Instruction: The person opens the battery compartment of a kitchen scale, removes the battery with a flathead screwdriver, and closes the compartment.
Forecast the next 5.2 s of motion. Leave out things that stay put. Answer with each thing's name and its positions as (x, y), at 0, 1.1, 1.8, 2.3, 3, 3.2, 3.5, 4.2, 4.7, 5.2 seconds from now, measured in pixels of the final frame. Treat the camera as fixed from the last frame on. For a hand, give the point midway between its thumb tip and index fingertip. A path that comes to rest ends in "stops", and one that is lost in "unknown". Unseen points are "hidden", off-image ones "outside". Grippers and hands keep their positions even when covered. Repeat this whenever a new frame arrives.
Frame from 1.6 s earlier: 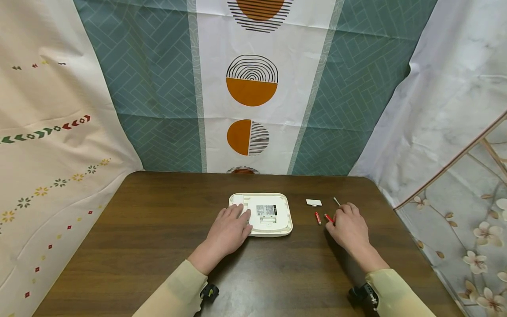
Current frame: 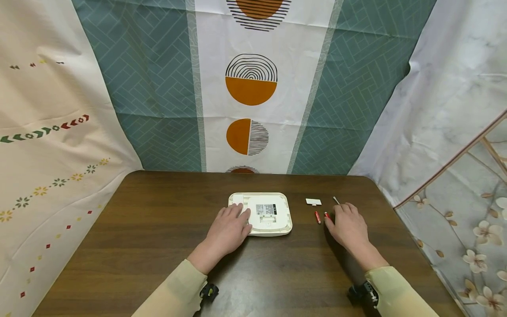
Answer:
small white battery cover: (314, 202) (314, 202) (313, 201) (313, 200) (312, 200) (312, 200) (311, 200) (309, 199) (303, 197) (292, 204)
right hand: (328, 216) (319, 202) (314, 203) (314, 204) (314, 205) (314, 205) (314, 204) (313, 204) (307, 202) (296, 208)

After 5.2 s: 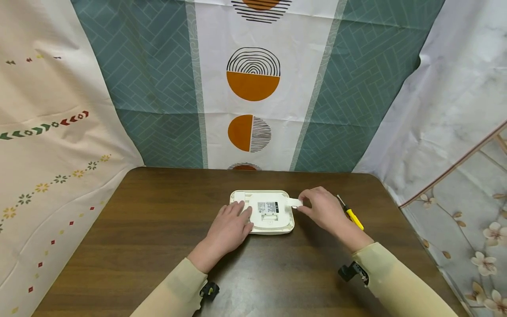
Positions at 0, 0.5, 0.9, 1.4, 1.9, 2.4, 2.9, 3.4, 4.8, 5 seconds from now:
small white battery cover: (294, 203) (282, 211) (273, 218) (270, 218) stops
right hand: (298, 206) (286, 215) (278, 222) (274, 222) stops

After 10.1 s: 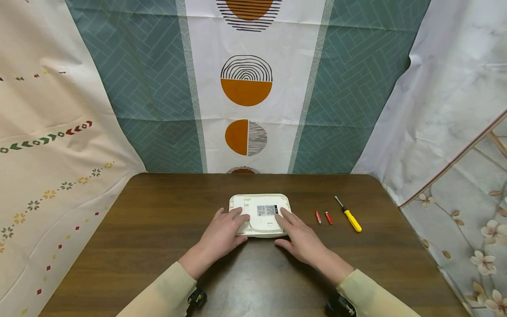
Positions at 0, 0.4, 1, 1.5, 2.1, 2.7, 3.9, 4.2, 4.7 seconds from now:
left hand: (245, 228) (249, 226) (246, 217) (243, 212) (238, 207) (231, 211) (232, 225) (236, 233) (238, 241)
right hand: (273, 229) (276, 225) (278, 215) (280, 203) (279, 209) (280, 228) (275, 228) (273, 227) (269, 227)

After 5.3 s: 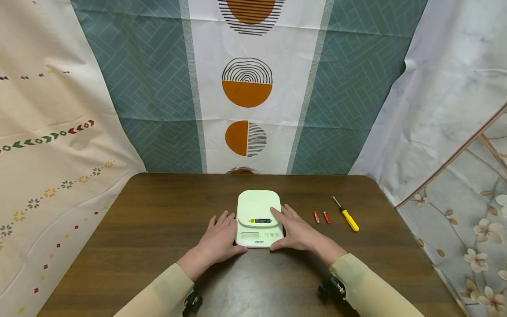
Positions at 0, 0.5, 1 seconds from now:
left hand: (239, 237) (238, 237) (227, 213)

